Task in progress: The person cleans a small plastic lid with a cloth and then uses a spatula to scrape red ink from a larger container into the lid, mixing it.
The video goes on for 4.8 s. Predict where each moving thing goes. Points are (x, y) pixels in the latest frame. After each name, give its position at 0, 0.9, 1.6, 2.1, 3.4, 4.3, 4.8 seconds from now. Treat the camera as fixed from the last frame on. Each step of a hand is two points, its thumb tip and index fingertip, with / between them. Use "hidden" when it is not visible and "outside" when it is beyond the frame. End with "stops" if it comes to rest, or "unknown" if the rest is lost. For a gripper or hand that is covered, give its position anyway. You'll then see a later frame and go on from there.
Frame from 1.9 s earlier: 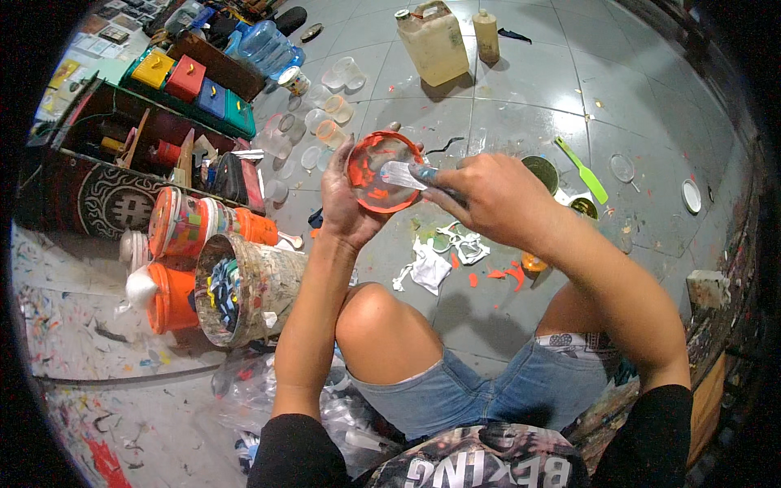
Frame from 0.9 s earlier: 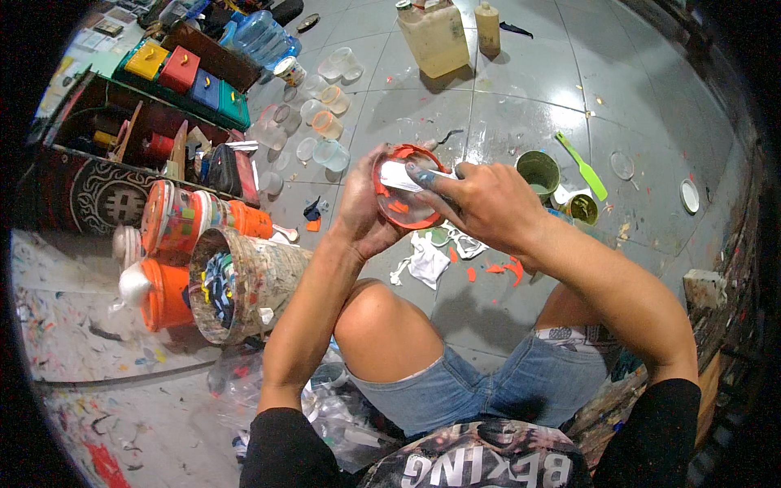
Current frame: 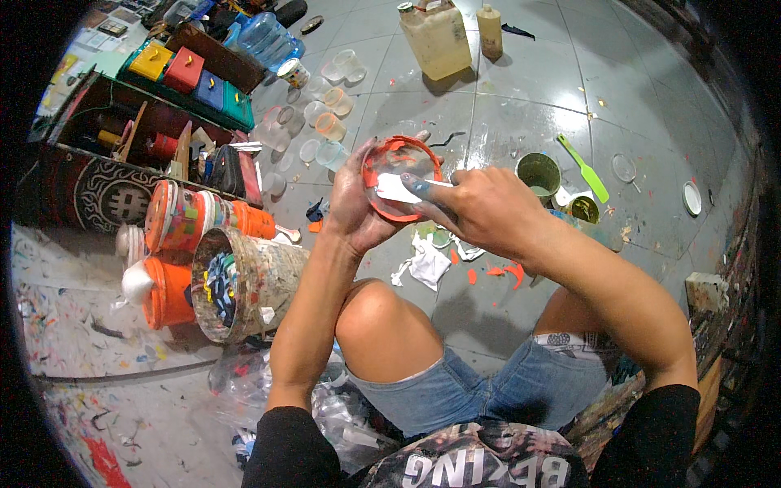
clear plastic lid with red ink: (402, 179) (405, 164) (404, 161) (400, 149) (411, 162) (396, 151) (397, 165)
long metal ink spatula: (442, 195) (473, 147) (430, 178) (433, 168) (452, 167) (561, 202) (555, 212)
left hand: (370, 142)/(418, 142) (363, 138)/(405, 124) (365, 138)/(410, 129) (361, 134)/(399, 116) (366, 136)/(411, 122) (410, 143)/(389, 113) (370, 133)/(401, 125)
right hand: (429, 214)/(436, 197) (442, 150)/(452, 147) (422, 187)/(431, 182) (412, 170)/(428, 167) (422, 165)/(423, 146) (457, 206)/(472, 195) (450, 217)/(462, 212)

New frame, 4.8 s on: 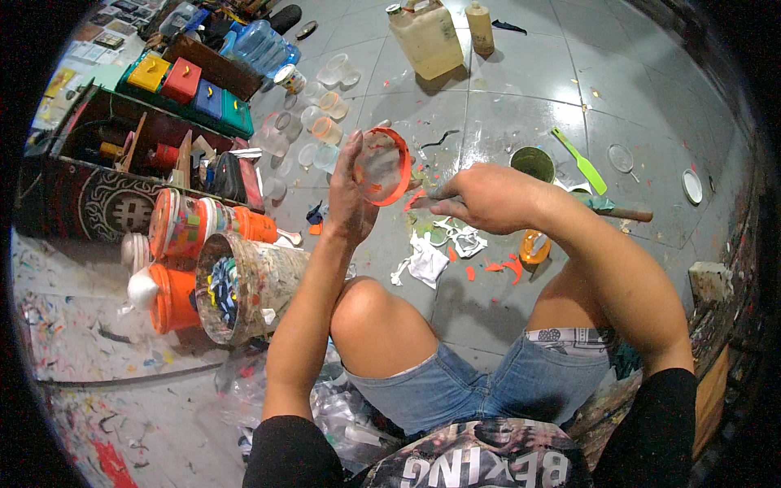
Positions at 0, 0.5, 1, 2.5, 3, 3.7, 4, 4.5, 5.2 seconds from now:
clear plastic lid with red ink: (382, 166) (405, 185) (405, 181) (385, 164) (383, 154) (366, 151) (367, 153) (367, 147) (361, 142)
long metal ink spatula: (543, 204) (545, 202) (545, 201) (483, 162) (429, 147) (397, 134) (400, 131) (408, 133) (394, 126)
left hand: (353, 136)/(384, 127) (402, 170)/(408, 142) (402, 165)/(411, 139) (338, 134)/(402, 131) (340, 129)/(381, 121) (326, 137)/(358, 121) (328, 136)/(360, 121) (328, 137)/(354, 115) (329, 136)/(354, 112)
right hand: (435, 214)/(450, 208) (448, 198)/(458, 194) (454, 194)/(466, 188) (418, 165)/(439, 153) (416, 156)/(430, 139) (387, 144)/(399, 133) (390, 146)/(404, 135) (385, 143)/(396, 135) (367, 137)/(379, 132)

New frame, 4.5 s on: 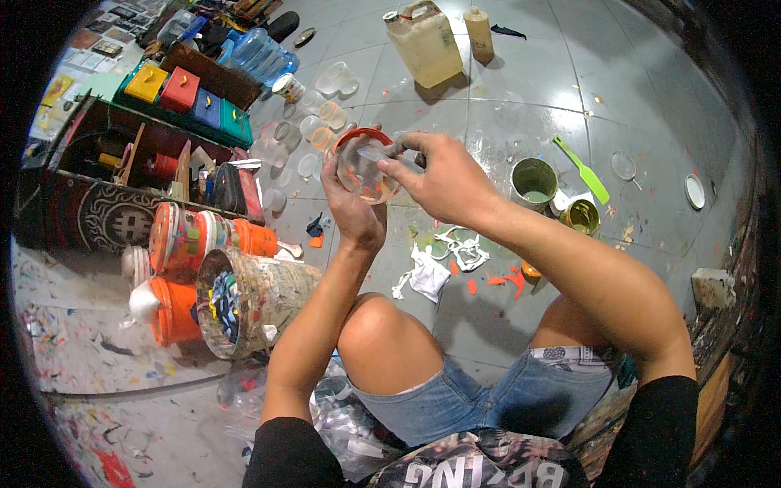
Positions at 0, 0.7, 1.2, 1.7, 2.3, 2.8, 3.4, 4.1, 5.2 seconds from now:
clear plastic lid with red ink: (367, 165) (361, 160) (366, 164) (356, 166) (327, 185) (335, 189) (402, 261) (414, 272) (360, 217)
long metal ink spatula: (409, 162) (391, 156) (405, 163) (392, 162) (485, 238) (479, 242) (461, 333) stops
left hand: (327, 156)/(354, 131) (328, 154)/(354, 129) (328, 153)/(362, 131) (323, 157)/(347, 137) (290, 170)/(310, 150) (358, 200)/(342, 164) (428, 281)/(379, 271) (422, 296)/(405, 274) (394, 229)/(345, 187)
right hand: (386, 163)/(397, 152) (368, 157)/(380, 150) (374, 159)/(386, 152) (365, 159)/(381, 150) (454, 235)/(453, 206) (479, 255)/(469, 226) (469, 248)/(470, 238) (441, 250)/(453, 242) (435, 230)/(430, 198)

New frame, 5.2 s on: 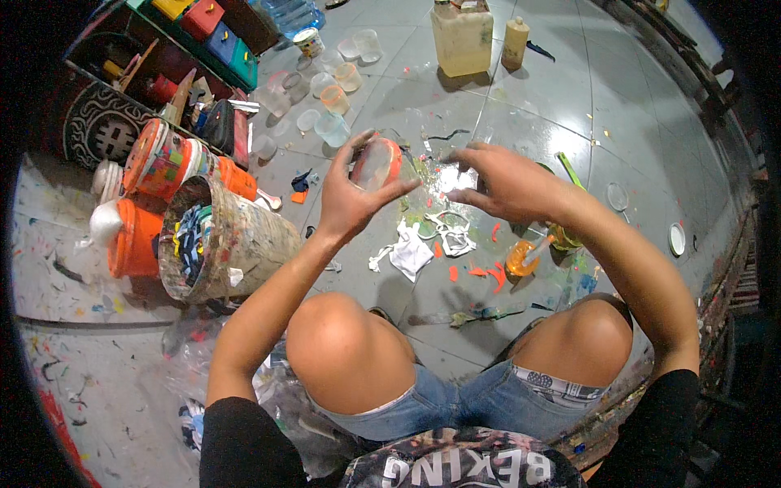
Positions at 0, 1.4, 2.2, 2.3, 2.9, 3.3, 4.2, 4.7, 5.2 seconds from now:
clear plastic lid with red ink: (376, 165) (352, 215) (338, 214) (336, 214) (311, 205) (321, 209) (302, 191) (320, 186) (324, 191)
white cloth rag: (409, 251) (358, 189) (325, 207) (345, 176) (343, 194) (346, 177) (338, 193) (346, 187) (344, 194)
left hand: (410, 185)/(367, 133) (329, 190)/(357, 186) (303, 211)/(325, 191) (304, 203)/(328, 185) (279, 203)/(302, 185) (283, 201)/(306, 187) (261, 185)/(298, 176) (289, 185)/(311, 168) (317, 197)/(326, 168)
right hand: (455, 195)/(454, 164) (355, 201)/(363, 181) (318, 222)/(319, 200) (333, 206)/(337, 185) (328, 218)/(332, 198) (334, 207)/(339, 186) (343, 166)/(327, 187) (332, 169)/(326, 183) (327, 173)/(325, 197)

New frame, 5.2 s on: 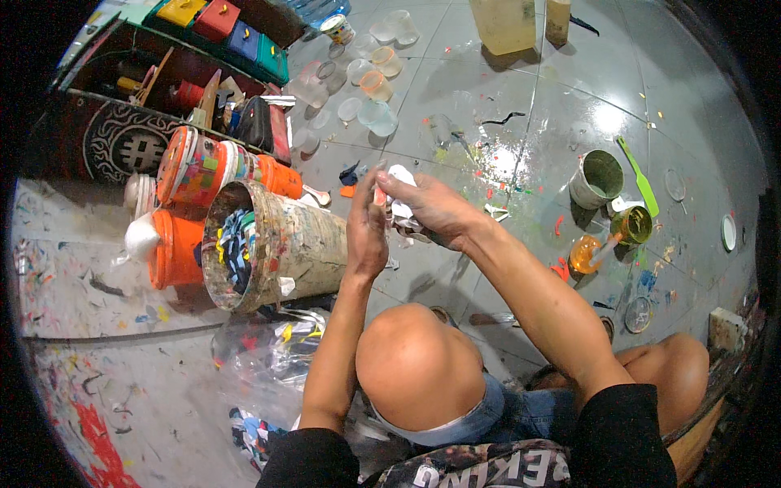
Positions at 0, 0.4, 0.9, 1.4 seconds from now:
clear plastic lid with red ink: (379, 195) (358, 191) (413, 221) (345, 206)
white cloth rag: (402, 196) (383, 196) (417, 178) (367, 214)
left hand: (372, 205)/(378, 167) (360, 199)/(358, 168) (422, 221)/(393, 181) (332, 211)/(337, 170)
right hand: (381, 176)/(380, 201) (377, 183)/(371, 208) (421, 149)/(401, 182) (358, 243)/(357, 218)

